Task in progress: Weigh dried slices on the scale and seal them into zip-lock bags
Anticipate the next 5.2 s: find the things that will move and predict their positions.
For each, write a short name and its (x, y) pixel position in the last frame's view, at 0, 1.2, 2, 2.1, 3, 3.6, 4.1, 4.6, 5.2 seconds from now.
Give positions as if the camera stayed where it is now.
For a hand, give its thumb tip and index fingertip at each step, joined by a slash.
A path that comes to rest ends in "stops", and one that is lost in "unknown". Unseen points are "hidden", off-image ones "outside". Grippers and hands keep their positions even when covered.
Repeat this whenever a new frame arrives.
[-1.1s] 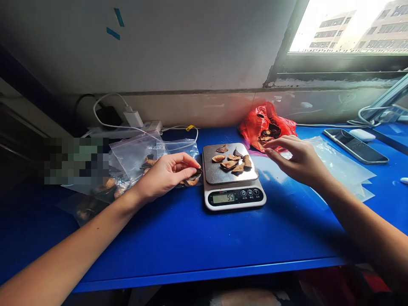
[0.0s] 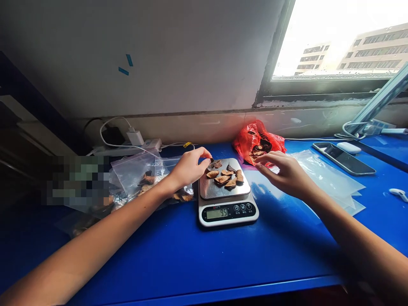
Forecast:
clear zip-lock bag: hidden (308, 184) (308, 184) (311, 181) (268, 222) (211, 279) (218, 269) (201, 273) (197, 261)
left hand: (211, 160)/(213, 160) (183, 172)/(185, 173) (187, 191)/(193, 191) (188, 192)/(193, 191) (184, 192)/(197, 191) (201, 217)/(210, 213) (198, 218)/(201, 225) (181, 213)/(177, 233) (197, 241)/(201, 188)
right hand: (257, 167)/(255, 169) (276, 139)/(275, 139) (296, 155)/(293, 153) (297, 154)/(295, 153) unknown

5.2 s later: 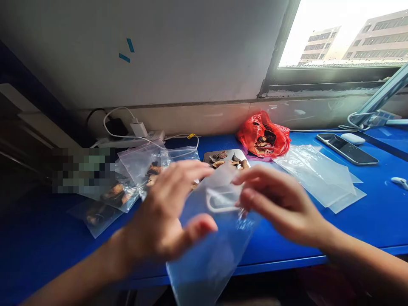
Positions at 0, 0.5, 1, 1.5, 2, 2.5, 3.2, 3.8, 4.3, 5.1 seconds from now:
clear zip-lock bag: (210, 238) (187, 242) (214, 218) (207, 200) (210, 206) (209, 201) (208, 198) stops
tan dried slice: (245, 165) (245, 165) (245, 165) (246, 163) (211, 208) hidden hidden hidden hidden hidden
curved brown dried slice: (227, 168) (227, 168) (227, 168) (227, 168) (227, 168) (227, 168) (228, 166) (218, 187) hidden hidden
small tan dried slice: (232, 162) (232, 162) (232, 162) (232, 162) (232, 162) (232, 162) (232, 162) (232, 162) (232, 161) (222, 181)
left hand: (213, 218)/(211, 172) (249, 280)/(247, 206) (217, 229)/(228, 184) (212, 214)/(218, 174) (217, 221)/(223, 178) (213, 217)/(221, 174) (213, 210)/(219, 172) stops
right hand: (245, 193)/(236, 191) (220, 241)/(205, 250) (231, 202)/(230, 208) (248, 169)/(245, 157) (225, 205)/(230, 195) (240, 177)/(236, 179) (231, 171)/(228, 168) (225, 193)/(217, 190) (231, 162)/(234, 163) (228, 182)/(228, 183)

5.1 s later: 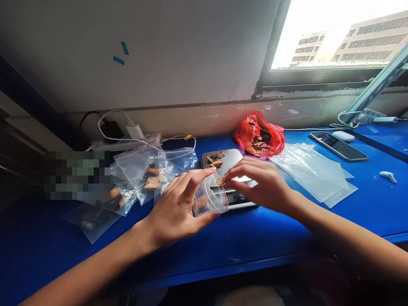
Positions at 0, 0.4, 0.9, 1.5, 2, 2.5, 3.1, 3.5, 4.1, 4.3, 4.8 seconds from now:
clear zip-lock bag: (205, 199) (205, 200) (208, 200) (209, 202) (207, 202) (200, 194) (195, 190) (199, 189) (206, 211) (207, 216) (212, 227)
dark triangular dried slice: (234, 156) (234, 156) (242, 169) hidden hidden hidden hidden hidden hidden hidden hidden
left hand: (214, 211)/(215, 171) (218, 212)/(218, 173) (211, 211)/(217, 173) (217, 218)/(222, 176) (214, 214)/(219, 174) (214, 206)/(210, 165) (210, 200)/(205, 160) (214, 202)/(199, 158) (198, 170)/(191, 157) (198, 171)/(193, 163) (199, 177)/(197, 182)
right hand: (227, 181)/(226, 183) (219, 210)/(218, 215) (238, 165)/(241, 165) (224, 172)/(221, 170) (224, 170)/(221, 174) (220, 176)/(218, 175) (221, 163)/(215, 163) (225, 191)/(205, 194) (234, 169)/(235, 173) (233, 170)/(234, 164) (227, 179)/(223, 173)

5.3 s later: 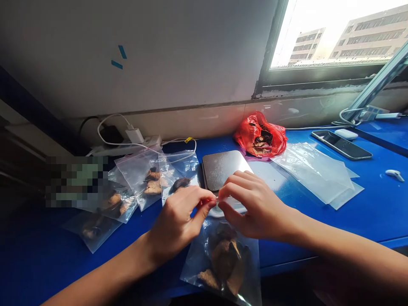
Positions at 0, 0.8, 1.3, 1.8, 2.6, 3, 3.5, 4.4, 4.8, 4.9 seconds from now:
clear zip-lock bag: (223, 253) (222, 257) (201, 203) (156, 170) stops
pale dried slice: hidden hidden hidden hidden hidden hidden (232, 166) (215, 161) stops
large dark dried slice: hidden hidden hidden hidden hidden hidden (239, 171) (228, 172) (225, 169) (225, 169)
left hand: (211, 200)/(214, 203) (203, 200)/(209, 206) (170, 170)/(175, 173) (136, 146)/(106, 120) (181, 175)/(175, 155) (182, 178)/(180, 158) (185, 190)/(191, 171) (183, 198)/(192, 175) stops
right hand: (223, 200)/(222, 204) (230, 201)/(229, 207) (245, 171)/(245, 178) (255, 146)/(254, 145) (254, 149)/(251, 143) (250, 149)/(249, 150) (241, 161)/(240, 163) (233, 179)/(224, 165) (231, 177)/(226, 174) (238, 163)/(235, 158)

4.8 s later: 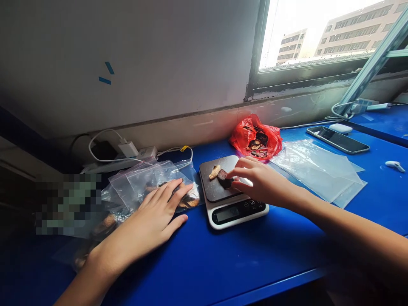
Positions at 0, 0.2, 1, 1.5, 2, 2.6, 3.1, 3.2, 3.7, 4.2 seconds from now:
curled dark dried slice: hidden hidden hidden (256, 140) (245, 171) (249, 167) (234, 175) stops
right hand: (232, 185)/(225, 182) (236, 170)/(233, 165) (251, 147)/(255, 147) (261, 151)/(258, 146) (244, 167)/(244, 170) (242, 162)/(246, 164) (264, 142)/(268, 146) (271, 141)/(270, 145) (252, 140)/(253, 137) (258, 137)/(253, 131)

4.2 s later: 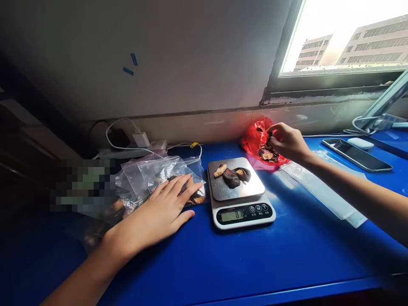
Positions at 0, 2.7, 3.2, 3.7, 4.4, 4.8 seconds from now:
clear zip-lock bag: hidden (327, 179) (327, 179) (326, 178) (341, 167) (303, 253)
dark pointed dried slice: (270, 138) (237, 167) stops
right hand: (271, 141)/(265, 135) (313, 154)/(300, 155) (309, 151)/(301, 149) (304, 155)/(299, 154) (325, 142)/(325, 143) (266, 189)/(267, 192)

